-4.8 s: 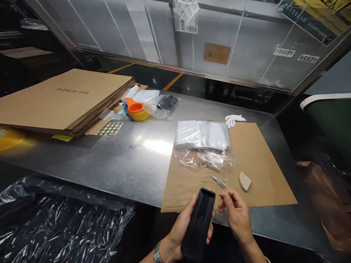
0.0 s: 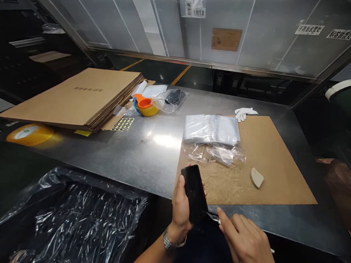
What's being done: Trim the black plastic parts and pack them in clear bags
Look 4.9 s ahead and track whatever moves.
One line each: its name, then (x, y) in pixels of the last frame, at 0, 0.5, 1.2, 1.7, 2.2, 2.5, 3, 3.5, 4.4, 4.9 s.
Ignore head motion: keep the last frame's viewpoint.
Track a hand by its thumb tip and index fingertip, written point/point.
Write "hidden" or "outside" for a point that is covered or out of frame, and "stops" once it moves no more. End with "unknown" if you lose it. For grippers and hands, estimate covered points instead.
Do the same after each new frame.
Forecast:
black plastic shell: (195, 194) (197, 196) (212, 205) (210, 204) (214, 203) (214, 216) (211, 212) (212, 210) (209, 208) (215, 198)
cream utility knife: (218, 219) (218, 219) (246, 188) (238, 206) (220, 210) (233, 191) (244, 189) (231, 198) (237, 210) (251, 208)
left hand: (184, 175)/(191, 166) (188, 175)/(197, 169) (211, 183)/(227, 195) (211, 185)/(220, 196) (213, 189)/(213, 198) (214, 192)/(227, 206) (209, 190)/(224, 207) unknown
right hand: (224, 225)/(219, 211) (224, 223)/(221, 223) (234, 190)/(232, 177) (225, 204)/(223, 199) (208, 213)/(219, 221) (219, 198)/(222, 188) (229, 191)/(228, 191) (217, 203)/(218, 192) (224, 207)/(225, 204) (235, 204)/(229, 197)

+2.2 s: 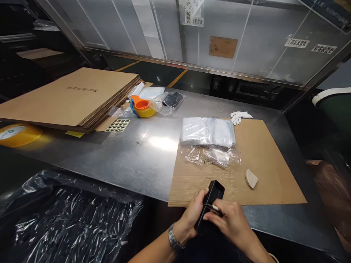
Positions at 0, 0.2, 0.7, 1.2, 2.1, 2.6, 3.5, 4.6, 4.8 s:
black plastic shell: (210, 203) (211, 216) (208, 212) (209, 210) (205, 209) (212, 198) (213, 213) stops
cream utility knife: (216, 210) (229, 191) (240, 189) (227, 198) (233, 208) (247, 206) (227, 210) (224, 207) (223, 206)
left hand: (209, 190)/(209, 199) (210, 193)/(223, 206) (205, 191)/(220, 208) unknown
right hand: (204, 214)/(215, 221) (215, 199)/(218, 189) (225, 191)/(224, 192) (213, 204)/(214, 193) (220, 207)/(221, 204) (230, 204)/(225, 198) (224, 214)/(223, 220) (223, 211)/(223, 219) (222, 212)/(222, 219)

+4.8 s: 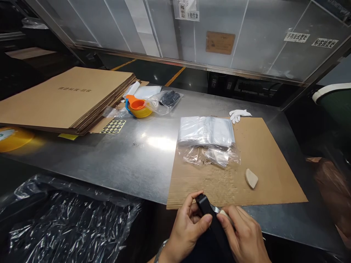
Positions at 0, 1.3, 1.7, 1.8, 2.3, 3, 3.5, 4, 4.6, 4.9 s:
black plastic shell: (212, 221) (205, 193) stops
cream utility knife: (222, 213) (249, 195) stops
small clear plastic bag: hidden hidden hidden hidden (214, 158) (213, 159) (212, 158) (211, 158) (204, 161) (201, 163)
left hand: (211, 216)/(203, 194) (203, 196)/(216, 210) (208, 191)/(211, 190) (204, 179)/(207, 176) (211, 158)/(212, 153) (208, 152)/(207, 154) (207, 151)/(206, 154) (202, 149)/(202, 152) (193, 153)/(191, 156) (192, 152)/(191, 155)
right hand: (222, 216)/(222, 223) (214, 177)/(211, 172) (221, 156)/(219, 154) (221, 157)/(219, 159) (220, 158)/(216, 157) (216, 158)/(216, 161) (218, 156)/(219, 155) (218, 154)/(219, 151) (219, 158)/(217, 153) (211, 165)/(203, 161)

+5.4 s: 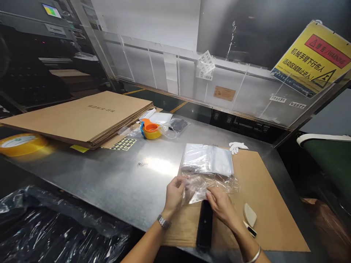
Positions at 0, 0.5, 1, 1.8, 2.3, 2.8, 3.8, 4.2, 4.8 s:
black plastic shell: (205, 225) (205, 225) (205, 225) (205, 225) (205, 225) (205, 225) (205, 225) (206, 224) (203, 261)
small clear plastic bag: (196, 191) (203, 187) (222, 189) (211, 229) (210, 233) (198, 206) (207, 212) (187, 209) (195, 214)
left hand: (188, 179)/(187, 182) (204, 183)/(205, 179) (202, 174)/(203, 176) (214, 210)/(212, 217) (214, 212)/(210, 221) (185, 195)/(188, 195) (197, 218)/(197, 205) (178, 212)/(181, 201) (189, 225)/(192, 221)
right hand: (207, 193)/(203, 191) (202, 180)/(202, 182) (226, 184)/(224, 190) (217, 223)/(222, 230) (218, 221)/(221, 233) (209, 243)/(207, 223) (205, 223)/(206, 230) (207, 227)/(210, 224) (211, 257)/outside

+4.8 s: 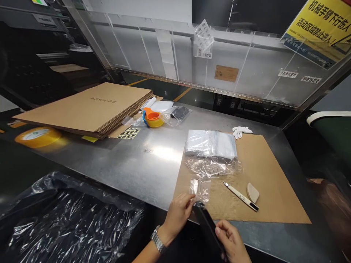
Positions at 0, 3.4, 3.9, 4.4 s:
black plastic shell: hidden outside outside (225, 194)
right hand: (215, 226)/(215, 236) (292, 196)/(285, 187) outside (232, 213)/(229, 198)

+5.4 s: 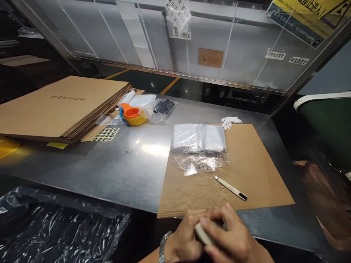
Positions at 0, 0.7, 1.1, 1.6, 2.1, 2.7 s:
black plastic shell: (211, 232) (189, 216) (191, 247) (197, 236) (189, 220) (192, 227)
beige wedge-shaped sponge: (203, 235) (199, 224) (197, 219) (205, 212) (198, 240) (243, 177)
left hand: (214, 244)/(219, 239) (188, 192)/(199, 187) (191, 200)/(208, 241) (193, 197)/(210, 197) (190, 190)/(200, 190) (203, 207)/(200, 195)

